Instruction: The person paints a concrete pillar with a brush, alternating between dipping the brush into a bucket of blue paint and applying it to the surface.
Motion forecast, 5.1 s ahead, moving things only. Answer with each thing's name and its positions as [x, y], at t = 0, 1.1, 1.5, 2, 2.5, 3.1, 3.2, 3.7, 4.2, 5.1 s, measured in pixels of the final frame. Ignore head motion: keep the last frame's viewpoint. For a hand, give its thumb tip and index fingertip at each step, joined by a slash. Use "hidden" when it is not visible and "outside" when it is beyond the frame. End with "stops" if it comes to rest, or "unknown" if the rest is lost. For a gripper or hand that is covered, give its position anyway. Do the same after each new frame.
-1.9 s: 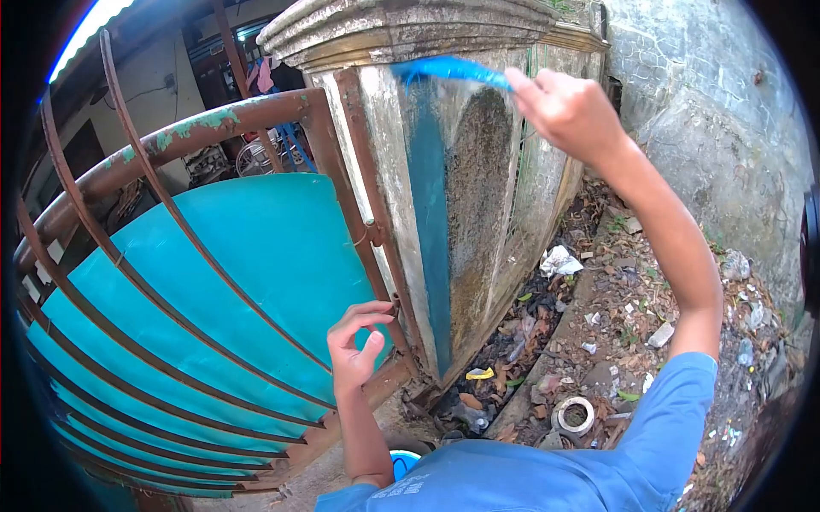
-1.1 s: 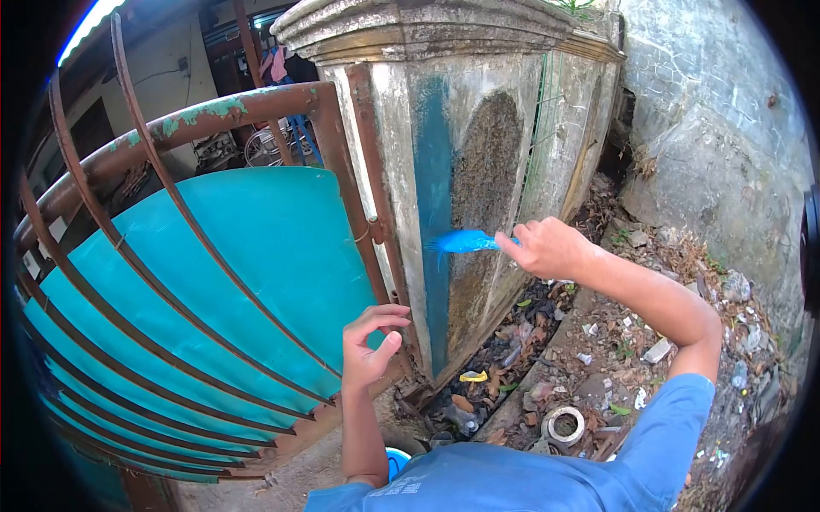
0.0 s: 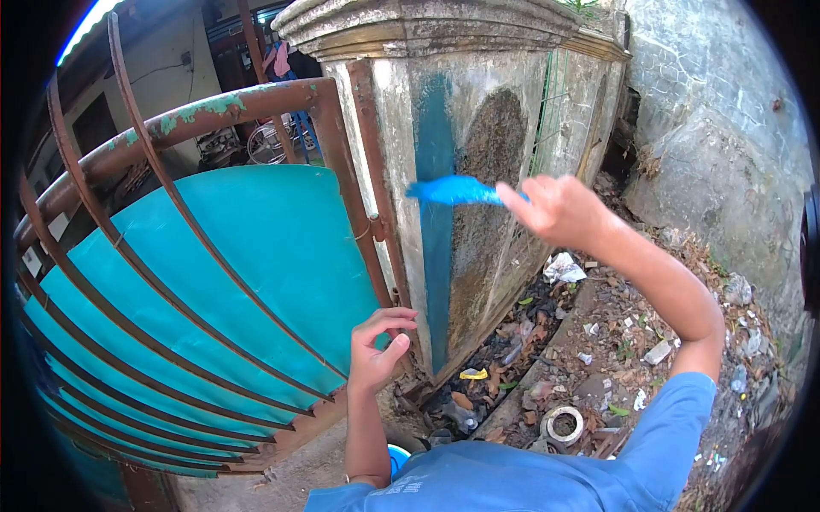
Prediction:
blue paintbrush: [466, 191] [459, 145] [468, 87] [466, 212] [470, 75] [480, 209] [477, 165] [471, 88] [470, 203] [453, 113]
right hand: [526, 207]/[509, 186] [516, 157]/[507, 142] [540, 136]/[531, 107] [523, 216]/[515, 204] [547, 115]/[531, 83] [532, 216]/[518, 201] [529, 173]/[521, 161] [532, 144]/[525, 113] [521, 224]/[518, 212] [513, 160]/[502, 128]

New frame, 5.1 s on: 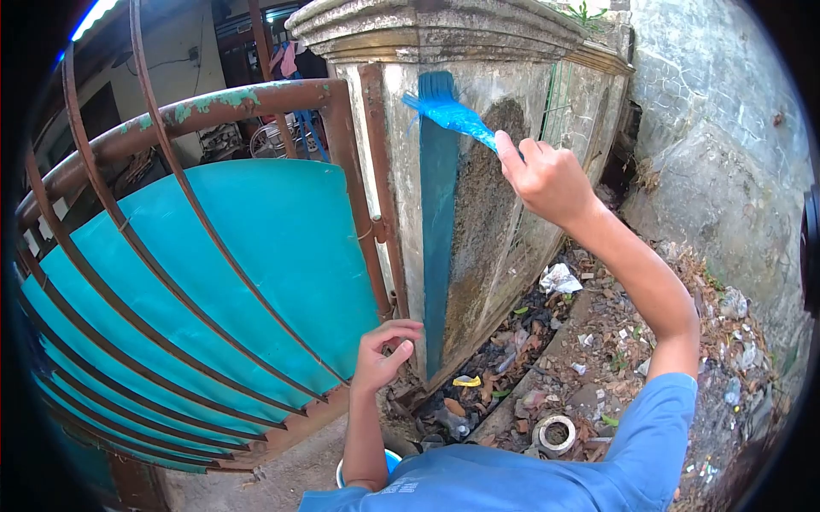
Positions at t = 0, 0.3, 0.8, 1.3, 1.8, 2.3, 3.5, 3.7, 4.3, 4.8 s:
blue paintbrush: [460, 119] [475, 235] [524, 76] [479, 231] [508, 96] [483, 287] [388, 477] [392, 471] [379, 458] [398, 447]
white bucket of blue paint: [378, 471] [378, 471] [378, 471] [378, 471] [378, 471] [378, 471] [370, 476] [369, 475] [362, 457] [362, 454]
left hand: [413, 342]/[418, 335] [420, 347]/[425, 340] [411, 352]/[414, 344] [422, 349]/[428, 343] [416, 350]/[421, 347] [434, 407]/[438, 403] [380, 500]/[390, 503] [377, 499]/[385, 501] [359, 484]/[369, 484] [355, 482]/[365, 482]
right hand: [516, 166]/[506, 135] [523, 241]/[510, 228] [565, 116]/[571, 101] [529, 244]/[520, 230] [554, 146]/[555, 117] [511, 309]/[512, 301] [399, 475]/[402, 473] [402, 470]/[405, 467] [390, 459]/[391, 457] [409, 449]/[410, 448]

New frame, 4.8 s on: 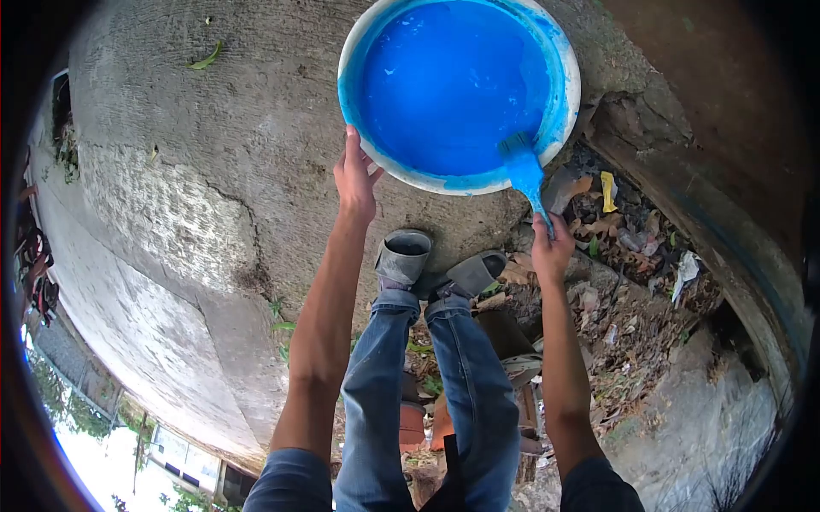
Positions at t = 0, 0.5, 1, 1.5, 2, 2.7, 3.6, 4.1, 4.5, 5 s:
blue paintbrush: [527, 175] [514, 180] [469, 171] [502, 171] [691, 339] hidden hidden hidden hidden hidden
left hand: [349, 128]/[366, 136] [348, 134]/[359, 144] [338, 179]/[347, 184] [323, 210]/[345, 203] outside/[272, 419] unknown
right hand: [538, 217]/[539, 213] [529, 222]/[533, 220] [485, 201]/[497, 205] [533, 212]/[541, 219] [658, 414]/[644, 403] unknown

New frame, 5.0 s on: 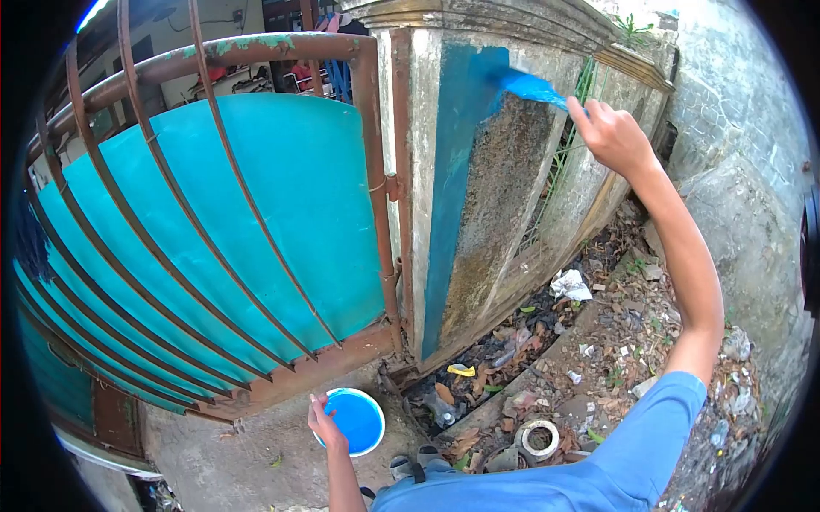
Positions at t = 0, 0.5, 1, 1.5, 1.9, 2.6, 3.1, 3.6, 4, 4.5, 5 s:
blue paintbrush: [532, 88] [516, 132] [529, 53] [491, 96] [515, 78] [484, 68] [547, 63] [484, 73] [482, 149] [551, 63] [498, 146]
left hand: [310, 399]/[326, 397] [361, 358]/[376, 356] [354, 350]/[369, 350] [330, 341]/[348, 342] [326, 342]/[344, 344] [336, 338]/[352, 339] [338, 336]/[355, 337] [342, 338]/[359, 340] [341, 343]/[359, 344] [346, 343]/[363, 345] [355, 339]/[373, 344]
right hand: [586, 123]/[578, 100] [569, 167]/[560, 143] [575, 98]/[574, 77] [533, 149]/[535, 122] [559, 130]/[557, 101] [528, 126]/[531, 96] [567, 113]/[577, 101] [526, 133]/[529, 100] [528, 192]/[524, 163] [586, 105]/[588, 100] [535, 183]/[537, 170]

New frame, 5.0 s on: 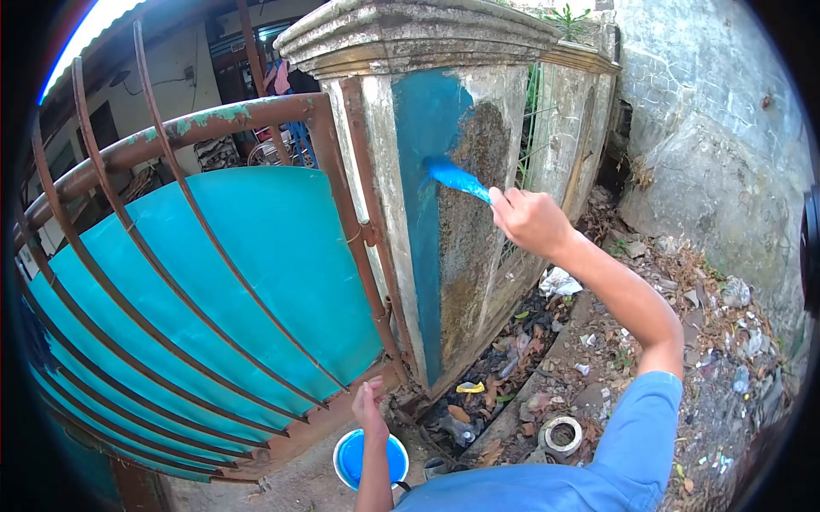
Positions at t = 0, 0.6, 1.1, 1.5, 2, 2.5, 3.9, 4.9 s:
blue paintbrush: [461, 180] [524, 80] [473, 153] [508, 92] [472, 110] [504, 85] [550, 120] [527, 407]
left hand: [363, 385]/[380, 385] [361, 385]/[379, 384] [375, 378]/[389, 377] [374, 379]/[389, 379] [375, 379]/[389, 379] [377, 379]/[391, 380] [363, 381]/[378, 379] [644, 438]/[666, 404]
right hand: [503, 208]/[503, 196] [549, 105]/[554, 101] [513, 182]/[519, 171] [536, 121]/[540, 115] [501, 135]/[506, 132] [533, 104]/[535, 100] [568, 140]/[571, 146] [527, 418]/[525, 428]

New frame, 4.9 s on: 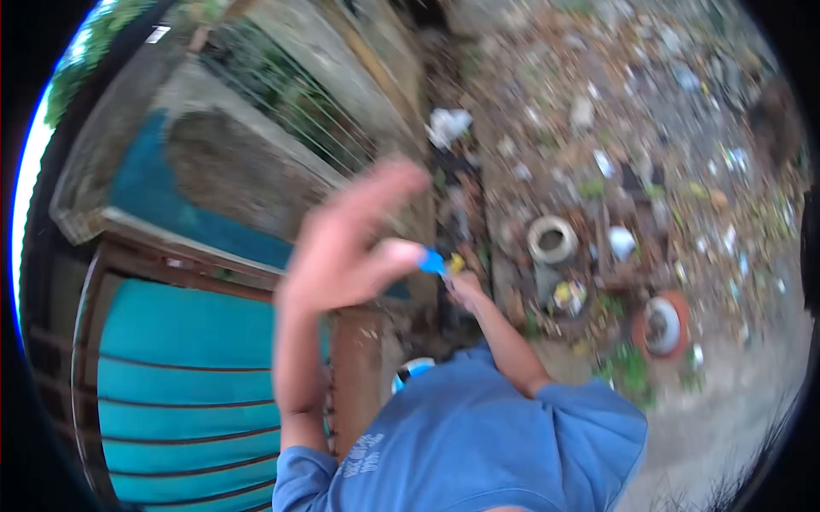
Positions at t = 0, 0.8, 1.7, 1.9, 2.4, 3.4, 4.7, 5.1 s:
blue paintbrush: [433, 264] [431, 292] [419, 226] [415, 235] [402, 353] [411, 381] [178, 96] [203, 62]
left hand: [409, 248]/[411, 180] [364, 348]/[374, 344] [338, 310]/[342, 305] [364, 299]/[364, 296] [442, 335]/[444, 345] [440, 349]/[448, 358] [315, 290]/[315, 290] [323, 277]/[324, 279]
right hand: [444, 272]/[450, 283] [445, 304]/[449, 305] [432, 220]/[434, 226] [422, 230]/[422, 229] [399, 354]/[399, 347] [405, 372]/[409, 369] [194, 75]/[195, 80] [216, 51]/[217, 54]

